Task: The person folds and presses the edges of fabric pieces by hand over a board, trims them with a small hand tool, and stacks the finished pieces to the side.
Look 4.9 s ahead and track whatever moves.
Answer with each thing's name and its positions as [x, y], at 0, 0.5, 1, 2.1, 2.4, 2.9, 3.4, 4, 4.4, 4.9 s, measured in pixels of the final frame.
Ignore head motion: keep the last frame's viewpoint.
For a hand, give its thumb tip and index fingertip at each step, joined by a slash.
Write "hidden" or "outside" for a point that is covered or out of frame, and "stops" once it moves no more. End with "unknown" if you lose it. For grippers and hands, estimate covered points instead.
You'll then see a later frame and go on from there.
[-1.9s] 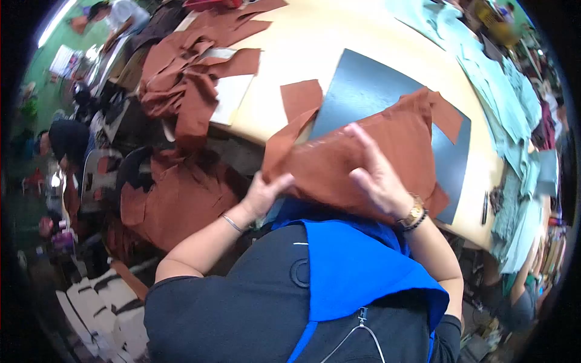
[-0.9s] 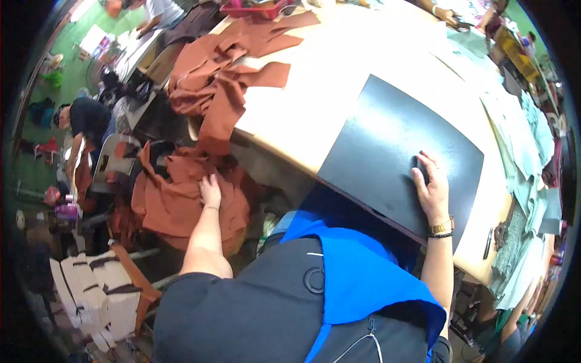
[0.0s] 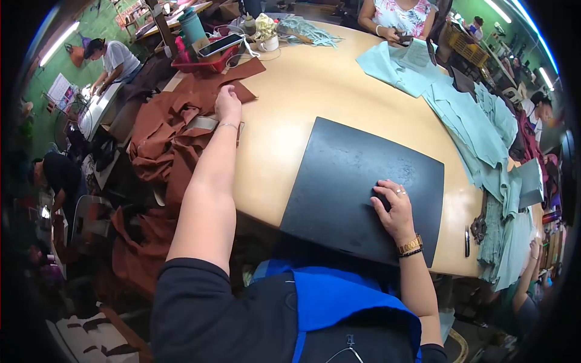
rust-brown fabric piece: [202, 93] [195, 95] [263, 113] [415, 173] [414, 172] [422, 175] [417, 171] [409, 167] [423, 173] [404, 184]
rust-brown fabric piece: hidden hidden [248, 80] [332, 114] [332, 114] [320, 120] [333, 127] [248, 85] [252, 87] [252, 87]
left hand: [236, 95]/[234, 88] [194, 99]/[190, 104] [321, 119]/[326, 107] [336, 172]/[336, 151] [381, 183]/[379, 168] [247, 85]/[254, 78] [305, 152]/[306, 132] [221, 94]/[218, 73] [348, 165]/[349, 144] [371, 199]/[382, 173]
right hand: [373, 200]/[377, 190] [373, 200]/[377, 190] [374, 200]/[380, 187] [429, 204]/[436, 191] [428, 199]/[432, 190] [434, 203]/[440, 191] [434, 200]/[440, 192] [431, 197]/[434, 192] [440, 213]/[441, 207] [469, 243]/[475, 235]

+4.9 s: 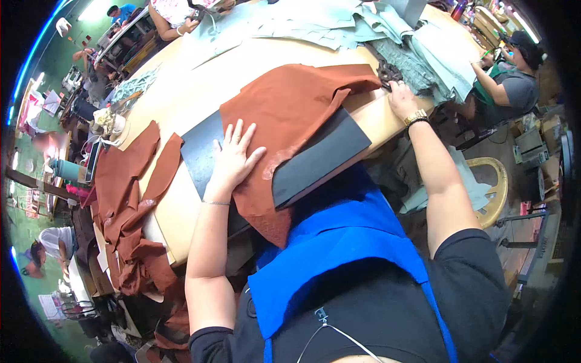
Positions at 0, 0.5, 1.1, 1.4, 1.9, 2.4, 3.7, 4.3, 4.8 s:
rust-brown fabric piece: [272, 113] [234, 112] [236, 118] [235, 120] [238, 119] [242, 109] [234, 137] stops
small black thread snips: [388, 87] [342, 79] [346, 80] [314, 104] [292, 122] [291, 126] [263, 187] stops
left hand: [261, 151]/[249, 125] [212, 184]/[182, 178] [194, 182]/[191, 179] [216, 183]/[208, 176] [210, 182]/[208, 189] [257, 127]/[248, 108] [221, 194]/[217, 183] stops
right hand: [393, 91]/[390, 81] [328, 90]/[337, 77] [343, 86]/[348, 80] [309, 109]/[308, 96] [294, 119]/[282, 121] [297, 120]/[284, 122] [251, 178]/[252, 193] [254, 180]/[252, 197] [252, 181]/[250, 199]

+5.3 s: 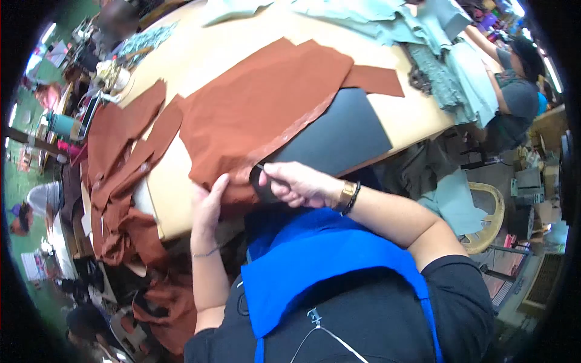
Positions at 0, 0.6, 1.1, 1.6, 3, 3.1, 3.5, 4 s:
rust-brown fabric piece: [259, 102] [241, 92] [206, 98] [199, 103] [200, 99] [200, 99] [248, 114] [268, 165]
small black thread snips: [272, 177] [350, 126] [315, 99] [281, 100] [341, 81] [379, 70] [404, 82] [404, 82]
left hand: [223, 174]/[204, 157] [250, 135]/[225, 109] [264, 104]/[261, 102] [258, 98]/[255, 101] [245, 98]/[251, 93] [238, 113]/[241, 96] [244, 70]/[210, 65] [265, 181]/[239, 141]
right hand: [266, 166]/[265, 184] [346, 108]/[333, 117] [308, 82]/[297, 98] [276, 88]/[267, 101] [334, 72]/[328, 79] [369, 70]/[370, 69] [312, 129]/[318, 101] [362, 110]/[358, 105]

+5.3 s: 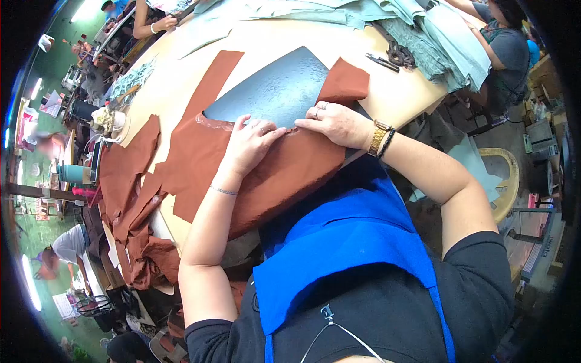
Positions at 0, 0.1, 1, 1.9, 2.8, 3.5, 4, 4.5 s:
rust-brown fabric piece: [272, 172] [271, 172] [257, 172] [271, 161] [294, 156] [278, 173] [273, 177] [275, 179]
left hand: [270, 136]/[283, 131] [271, 136]/[283, 131] [251, 133]/[260, 129] [258, 174]/[247, 141] [261, 142]/[262, 135] [261, 149]/[260, 142] [252, 169]/[253, 163] [240, 180]/[239, 176]
right hand: [317, 130]/[303, 124] [316, 131]/[302, 123] [300, 133]/[277, 126] [317, 65]/[308, 58] [288, 113]/[278, 104] [278, 154]/[264, 128] [280, 168]/[264, 132] [268, 176]/[253, 157]

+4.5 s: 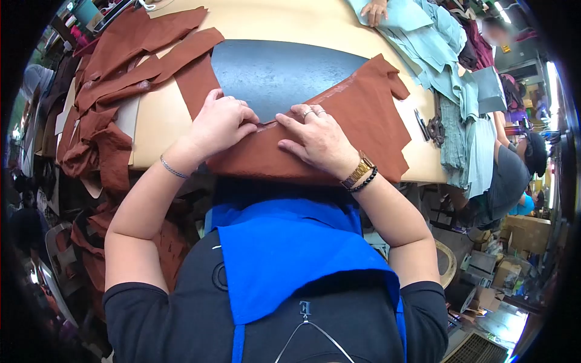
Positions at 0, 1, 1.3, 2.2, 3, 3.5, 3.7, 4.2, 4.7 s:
rust-brown fabric piece: [295, 152] [283, 148] [283, 147] [272, 143] [73, 286] [93, 251] stops
left hand: [252, 127]/[252, 123] [228, 121]/[232, 123] [228, 121]/[232, 121] [187, 136]/[184, 132] [50, 248]/[50, 252] [66, 188]/[94, 142] unknown
right hand: [283, 143]/[282, 116] [270, 160]/[260, 125] [265, 165]/[253, 124] [312, 121]/[327, 95] [329, 118]/[332, 102] [327, 120]/[334, 103] [327, 119]/[333, 102] [327, 119]/[334, 103] [331, 116]/[339, 100]

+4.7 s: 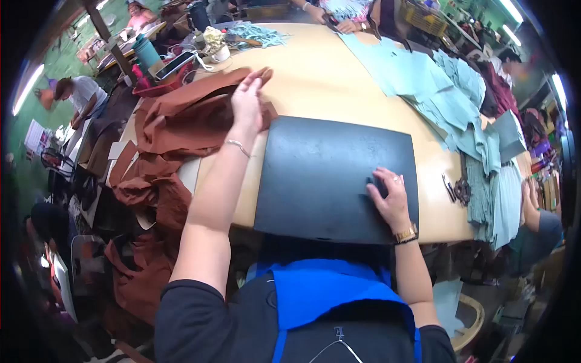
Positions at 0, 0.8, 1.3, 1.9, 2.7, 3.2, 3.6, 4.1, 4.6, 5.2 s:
rust-brown fabric piece: [200, 104] [353, 128] [342, 129] [355, 135] [342, 132] [358, 146] stops
rust-brown fabric piece: [186, 136] [268, 120] [251, 170] [223, 146] stops
small black thread snips: [448, 188] [448, 188] [448, 188] [449, 186] [369, 136] [343, 208] [353, 211] [343, 200] stops
left hand: [259, 79]/[258, 72] [285, 148]/[289, 144] [193, 143]/[198, 139] [268, 148]/[261, 135] [279, 188]/[269, 196] [316, 209]/[315, 196] [307, 191]/[303, 173] [303, 194]/[297, 171] [303, 195]/[300, 172] [305, 194]/[301, 171]
right hand: [369, 188]/[376, 174] [415, 176]/[411, 166] [407, 178]/[409, 172] [448, 190]/[450, 185] [354, 145]/[369, 131] [325, 219]/[332, 208] [353, 197]/[338, 208] [343, 185]/[329, 198] [343, 189]/[331, 202] [338, 190]/[328, 202]

